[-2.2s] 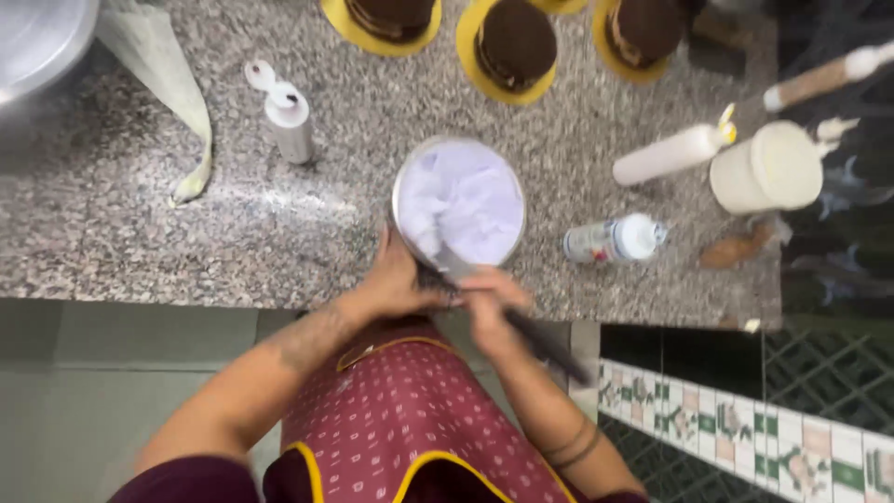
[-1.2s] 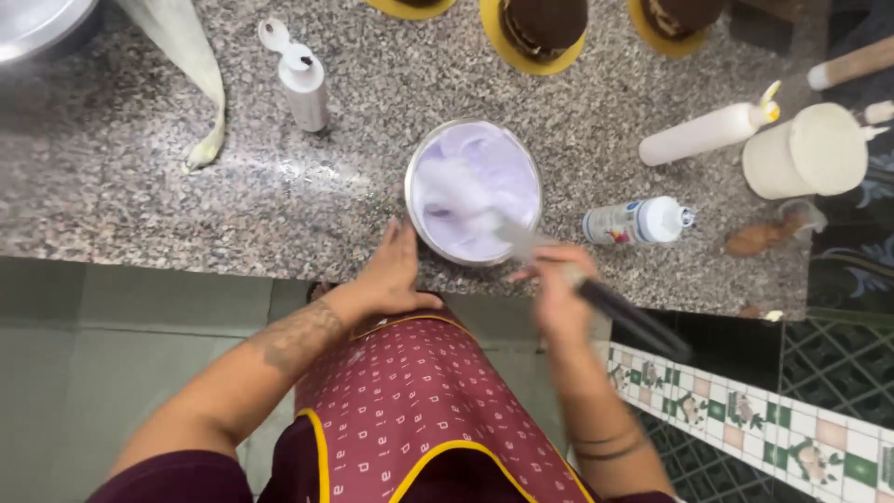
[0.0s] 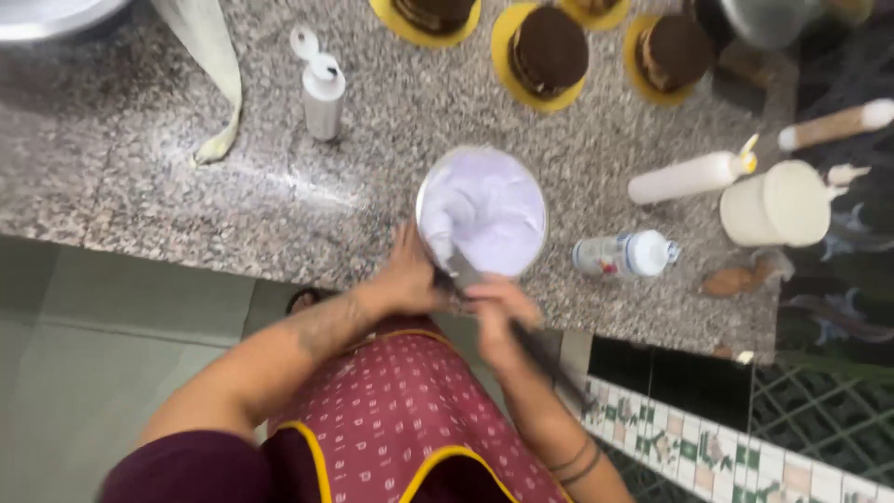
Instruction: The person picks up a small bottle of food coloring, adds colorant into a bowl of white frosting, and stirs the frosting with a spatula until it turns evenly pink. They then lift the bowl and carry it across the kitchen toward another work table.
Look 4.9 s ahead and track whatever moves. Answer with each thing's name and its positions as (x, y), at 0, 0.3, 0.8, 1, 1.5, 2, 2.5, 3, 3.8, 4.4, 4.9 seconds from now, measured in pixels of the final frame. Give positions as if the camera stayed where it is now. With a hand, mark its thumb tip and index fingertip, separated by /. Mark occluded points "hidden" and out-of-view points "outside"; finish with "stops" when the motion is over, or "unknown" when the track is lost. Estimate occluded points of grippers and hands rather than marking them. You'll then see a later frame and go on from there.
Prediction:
metal bowl of frosting: (482, 212) (481, 213) (481, 209) (486, 205) (480, 222) (482, 210) (446, 213) (480, 210) (475, 215) (475, 211) (460, 193)
black-handled metal spatula: (503, 316) (487, 330) (590, 307) (527, 309) (584, 314) (544, 297) (516, 322) (570, 306) (536, 337) (581, 307) (481, 308)
left hand: (452, 297)/(440, 223) (449, 289)/(423, 210) (439, 312)/(412, 219) (454, 295)/(438, 219) (451, 293)/(409, 210) (454, 300)/(429, 220) (438, 295)/(419, 224) (444, 294)/(423, 210) (437, 281)/(402, 194) (444, 296)/(411, 207) (437, 284)/(416, 202)
right hand: (505, 299)/(496, 295) (490, 307)/(484, 303) (566, 289)/(571, 281) (503, 290)/(504, 283) (560, 289)/(555, 285) (502, 300)/(495, 298) (512, 293)/(505, 290) (522, 293)/(516, 289) (526, 301)/(519, 295) (546, 291)/(544, 284) (482, 292)/(472, 286)

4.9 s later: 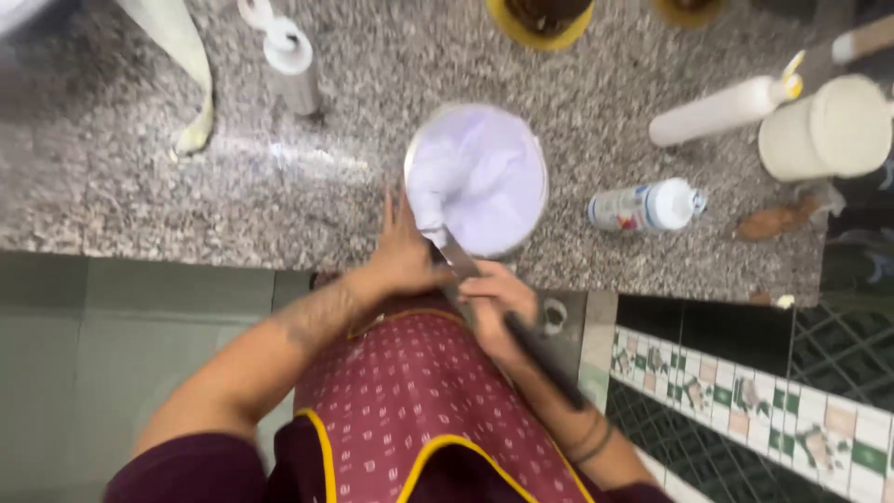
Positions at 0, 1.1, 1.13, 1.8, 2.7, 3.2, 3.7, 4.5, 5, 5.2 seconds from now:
metal bowl of frosting: (475, 180) (497, 211) (497, 214) (493, 209) (484, 207) (477, 196) (469, 192) (495, 208) stops
black-handled metal spatula: (497, 306) (602, 325) (595, 331) (588, 326) (532, 320) (524, 325) (581, 290) (586, 321) (600, 351) (593, 350)
small white flip-cap food coloring bottle with pink label: (293, 68) (293, 68) (293, 68) (293, 68) (293, 68) (293, 68) (293, 68) (330, 106) (561, 179) (585, 187)
left hand: (451, 278)/(428, 190) (454, 297)/(424, 206) (457, 291)/(426, 202) (449, 295)/(420, 205) (432, 304)/(422, 217) (434, 283)/(418, 209) (435, 280)/(409, 190) (327, 109)/(279, 67) (434, 165)/(471, 147) (445, 167)/(472, 154)
right hand: (498, 288)/(487, 282) (564, 299)/(559, 300) (561, 306)/(554, 306) (553, 298)/(552, 299) (514, 301)/(508, 303) (511, 299)/(506, 297) (532, 271)/(527, 271) (567, 298)/(570, 294) (583, 327)/(586, 322) (576, 326)/(579, 322)

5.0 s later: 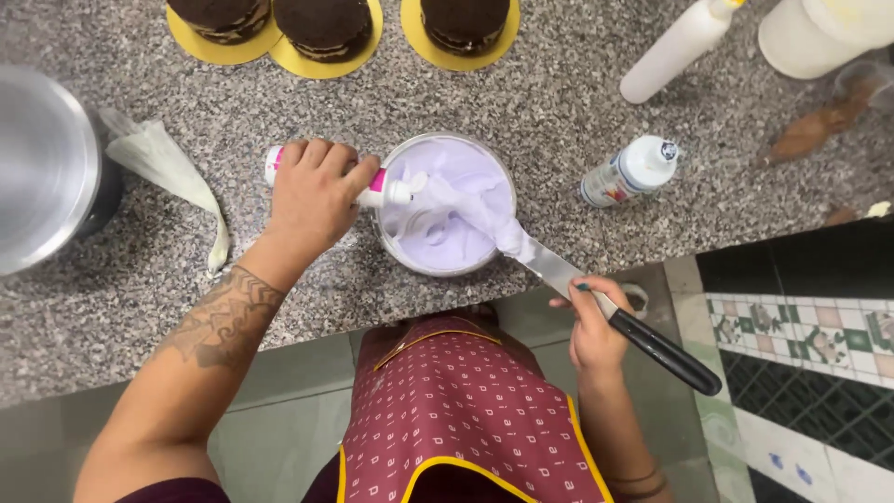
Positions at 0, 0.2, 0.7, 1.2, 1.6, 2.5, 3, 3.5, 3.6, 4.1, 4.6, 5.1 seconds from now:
metal bowl of frosting: (446, 204) (446, 204) (446, 204) (446, 204) (446, 204) (440, 180) (422, 181) (448, 190) (451, 177) (442, 169) (436, 189) (417, 187)
black-handled metal spatula: (603, 307) (595, 308) (589, 314) (592, 309) (578, 322) (539, 270) (478, 306) (548, 293) (470, 302) (549, 271) (530, 264) (459, 298)
small white flip-cap food coloring bottle with pink label: (332, 177) (383, 172) (445, 179) (410, 174) (346, 173) (270, 129) stops
left hand: (353, 192)/(374, 163) (360, 190)/(379, 169) (379, 197)/(400, 181) (355, 185)/(374, 159) (357, 189)/(331, 160) (448, 275)/(399, 199) (443, 270)/(383, 193) (442, 270)/(389, 195) (455, 274)/(415, 202) (446, 255)/(383, 177) (442, 289)/(397, 207) (430, 273)/(382, 200)
right hand: (578, 288)/(580, 282) (570, 289)/(571, 284) (564, 295)/(563, 289) (567, 291)/(566, 285) (560, 297)/(556, 286) (486, 265)/(479, 266) (487, 283)/(475, 284) (523, 260)/(515, 258) (481, 282)/(471, 281) (524, 246)/(515, 244) (485, 263)/(475, 263) (475, 279)/(461, 281)

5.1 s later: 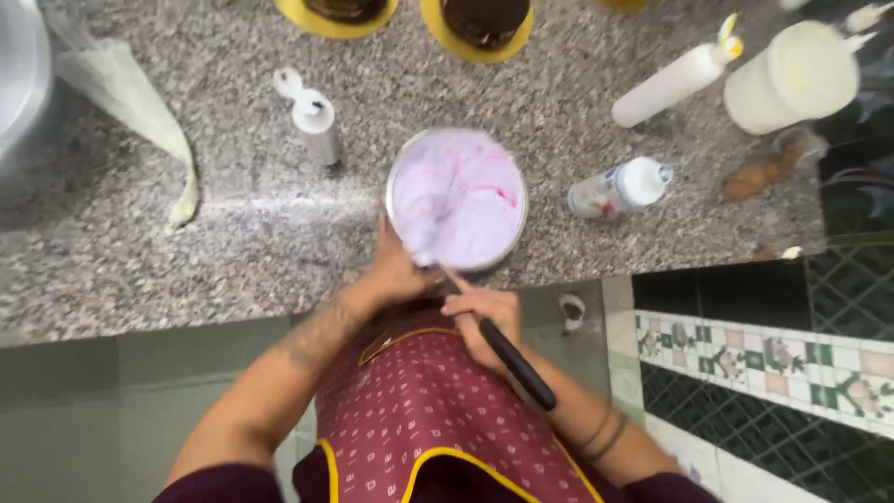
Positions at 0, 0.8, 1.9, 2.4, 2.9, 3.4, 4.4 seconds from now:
metal bowl of frosting: (455, 200) (456, 209) (461, 201) (456, 206) (462, 194) (451, 183) (483, 201)
black-handled metal spatula: (478, 316) (566, 310) (525, 296) (527, 318) (580, 285) (471, 303) (519, 297)
left hand: (440, 285)/(407, 204) (440, 288)/(397, 206) (441, 298)/(411, 217) (444, 282)/(420, 206) (444, 284)/(415, 206) (443, 280)/(406, 203) (453, 296)/(427, 217)
right hand: (495, 299)/(482, 300) (539, 291)/(534, 287) (494, 292)/(487, 296) (513, 295)/(504, 295) (540, 278)/(530, 278) (483, 287)/(475, 291) (507, 290)/(499, 285)

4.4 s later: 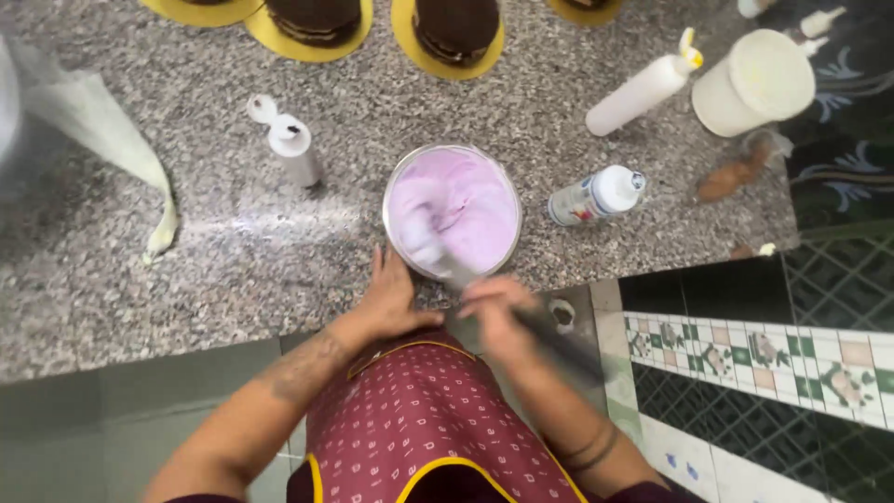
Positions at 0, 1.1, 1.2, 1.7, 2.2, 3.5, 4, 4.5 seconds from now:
metal bowl of frosting: (451, 214) (459, 216) (457, 204) (456, 210) (471, 221) (470, 198) (473, 193) (464, 202)
black-handled metal spatula: (503, 303) (532, 317) (473, 321) (566, 301) (517, 314) (574, 263) (502, 301) (581, 279)
left hand: (441, 309)/(408, 233) (443, 295)/(412, 220) (449, 300)/(424, 229) (443, 294)/(396, 216) (452, 316)/(423, 233) (455, 291)/(408, 218) (462, 284)/(415, 209) (448, 294)/(403, 211)
right hand: (491, 298)/(483, 294) (509, 296)/(502, 293) (483, 301)/(477, 300) (533, 294)/(522, 292) (513, 303)/(501, 304) (524, 266)/(518, 265) (509, 283)/(506, 285) (536, 266)/(533, 269)

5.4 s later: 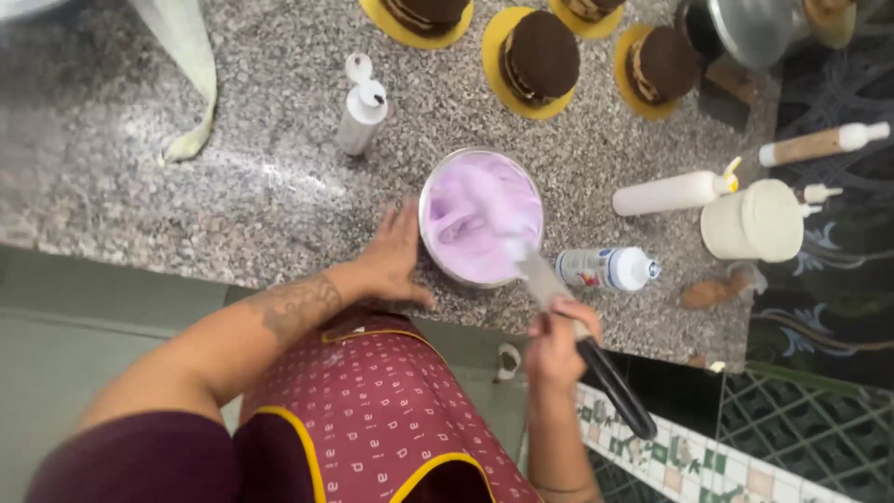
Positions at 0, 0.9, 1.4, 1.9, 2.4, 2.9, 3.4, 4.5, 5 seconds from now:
metal bowl of frosting: (481, 217) (493, 215) (485, 221) (497, 213) (482, 213) (492, 208) (484, 213) (502, 229) (491, 218)
black-handled metal spatula: (574, 324) (528, 317) (513, 340) (584, 318) (496, 339) (581, 304) (484, 336) (564, 333) (502, 330)
right hand: (528, 314)/(531, 312) (497, 308)/(499, 310) (519, 312)/(513, 317) (539, 297)/(535, 297) (501, 324)/(495, 324) (543, 300)/(545, 294) (493, 323)/(486, 324) (525, 324)/(523, 322) (515, 322)/(506, 322)

